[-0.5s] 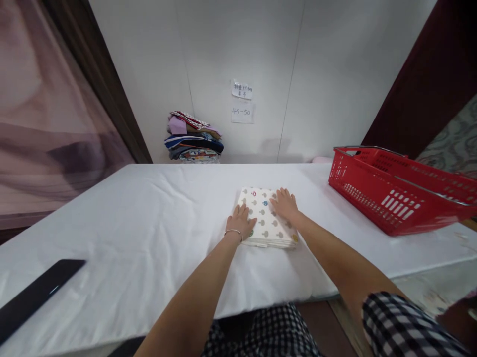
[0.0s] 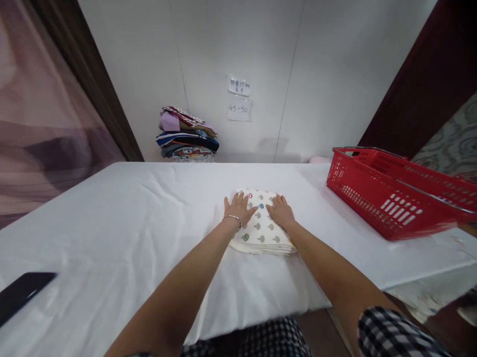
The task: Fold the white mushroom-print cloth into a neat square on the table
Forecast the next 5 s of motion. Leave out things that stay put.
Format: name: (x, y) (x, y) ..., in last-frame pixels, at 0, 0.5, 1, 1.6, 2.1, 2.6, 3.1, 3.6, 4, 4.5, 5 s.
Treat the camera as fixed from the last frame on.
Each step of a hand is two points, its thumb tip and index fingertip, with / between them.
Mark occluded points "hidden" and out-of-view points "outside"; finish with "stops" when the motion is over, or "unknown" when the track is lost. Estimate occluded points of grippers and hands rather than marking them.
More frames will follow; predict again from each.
white mushroom-print cloth: (260, 220) (260, 220) (260, 221) (258, 224) (242, 231) (243, 227) (232, 235) (238, 226) (239, 226) (235, 226) (235, 226)
left hand: (253, 210)/(246, 200) (244, 214)/(239, 204) (225, 230)/(223, 221) (224, 229)/(219, 219) (206, 228)/(206, 222) (215, 233)/(206, 221) (202, 222)/(201, 217) (211, 235)/(205, 225) (218, 235)/(212, 222) (225, 237)/(220, 223) (205, 231)/(200, 227)
right hand: (268, 206)/(272, 198) (268, 206)/(272, 199) (276, 210)/(280, 202) (278, 244)/(286, 228) (258, 260)/(252, 251) (273, 219)/(278, 210) (270, 252)/(272, 235) (261, 217)/(271, 200) (262, 218)/(267, 206) (241, 233)/(241, 221) (242, 234)/(242, 222)

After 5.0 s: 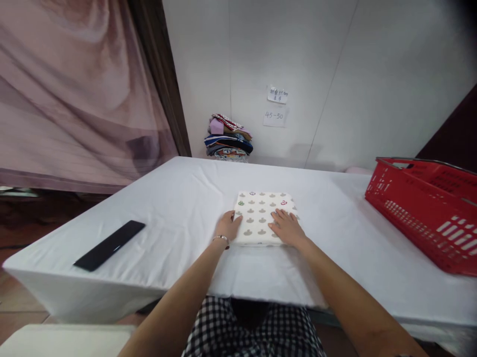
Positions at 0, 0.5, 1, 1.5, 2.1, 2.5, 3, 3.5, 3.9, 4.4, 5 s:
left hand: (240, 216)/(235, 212) (239, 214)/(235, 216) (257, 220)/(251, 209) (256, 220)/(249, 209) (255, 220)/(251, 209) (255, 219)/(250, 208) (251, 227)/(249, 218) (244, 239)/(246, 224) (232, 237)/(243, 226) (248, 232)/(248, 219) (252, 230)/(249, 217)
right hand: (270, 224)/(271, 215) (271, 224)/(271, 214) (270, 224)/(271, 215) (254, 210)/(256, 201) (285, 223)/(284, 215) (294, 223)/(300, 215) (305, 230)/(305, 220) (299, 240)/(297, 226) (301, 242)/(296, 228) (285, 238)/(279, 220) (247, 212)/(248, 202)

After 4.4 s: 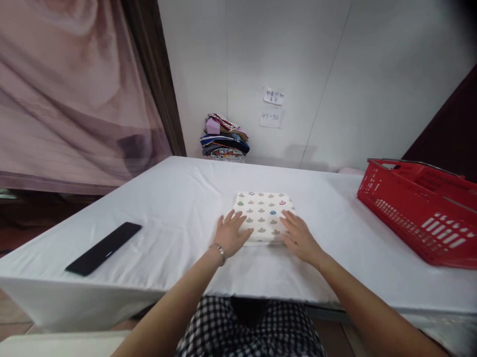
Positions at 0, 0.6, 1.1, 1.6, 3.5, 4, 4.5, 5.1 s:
white mushroom-print cloth: (264, 215) (264, 215) (264, 215) (264, 215) (269, 223) (274, 223) (271, 217) (262, 219)
left hand: (248, 232)/(247, 219) (252, 229)/(248, 217) (250, 229)/(246, 216) (249, 228)/(247, 218) (240, 227)/(234, 224) (253, 229)/(245, 228) unknown
right hand: (284, 236)/(278, 219) (246, 212)/(247, 202) (236, 208)/(237, 198) (266, 205)/(268, 196) (292, 233)/(292, 226) unknown

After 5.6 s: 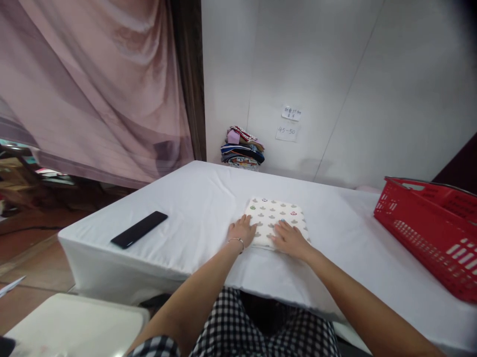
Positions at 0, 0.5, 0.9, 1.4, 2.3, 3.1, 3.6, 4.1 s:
left hand: (255, 225)/(252, 217) (254, 225)/(250, 217) (253, 225)/(249, 217) (252, 225)/(249, 217) (244, 236)/(259, 231) (244, 238)/(259, 223) (245, 187)/(241, 169) (251, 201)/(245, 195)
right hand: (272, 237)/(272, 227) (251, 207)/(251, 200) (247, 207)/(249, 200) (266, 229)/(265, 226) (311, 255)/(296, 238) (308, 231)/(302, 217) (325, 195)/(324, 183) (290, 210)/(293, 206)

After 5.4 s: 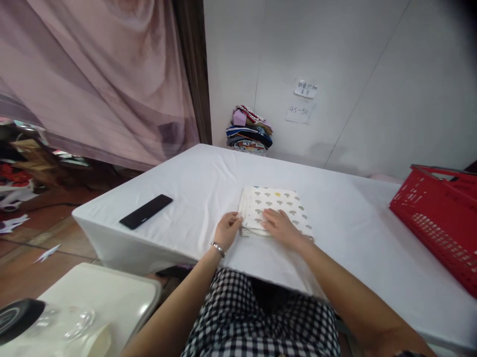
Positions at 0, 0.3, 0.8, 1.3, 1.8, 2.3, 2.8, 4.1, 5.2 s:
left hand: (241, 219)/(241, 225) (240, 222)/(242, 223) (247, 227)/(244, 227) (248, 217)/(245, 224) (247, 218)/(246, 225) (249, 221)/(245, 229) (250, 226)/(246, 236) (247, 206)/(243, 196) (249, 213)/(246, 201)
right hand: (264, 222)/(260, 216) (254, 230)/(251, 227) (256, 231)/(249, 228) (254, 233)/(248, 227) (259, 226)/(253, 223) (256, 195)/(251, 191) stops

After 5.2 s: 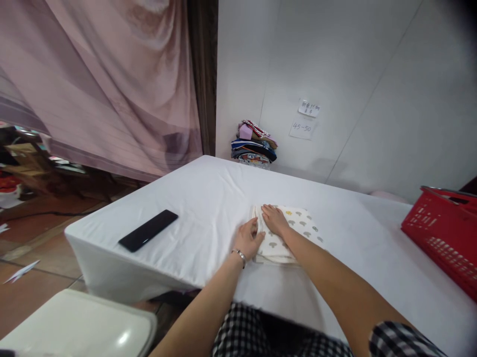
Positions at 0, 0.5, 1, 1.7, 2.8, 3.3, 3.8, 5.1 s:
left hand: (262, 233)/(258, 219) (257, 258)/(260, 248) (266, 245)/(260, 247) (273, 232)/(272, 219) (260, 220)/(254, 218) (257, 224)/(254, 224) (262, 225)/(257, 227) (258, 220)/(253, 211)
right hand: (264, 213)/(261, 207) (264, 212)/(260, 207) (263, 213)/(260, 207) (263, 214)/(259, 207) (297, 228)/(295, 220) (322, 225)/(317, 219) (313, 229)/(311, 221) (311, 230)/(312, 223)

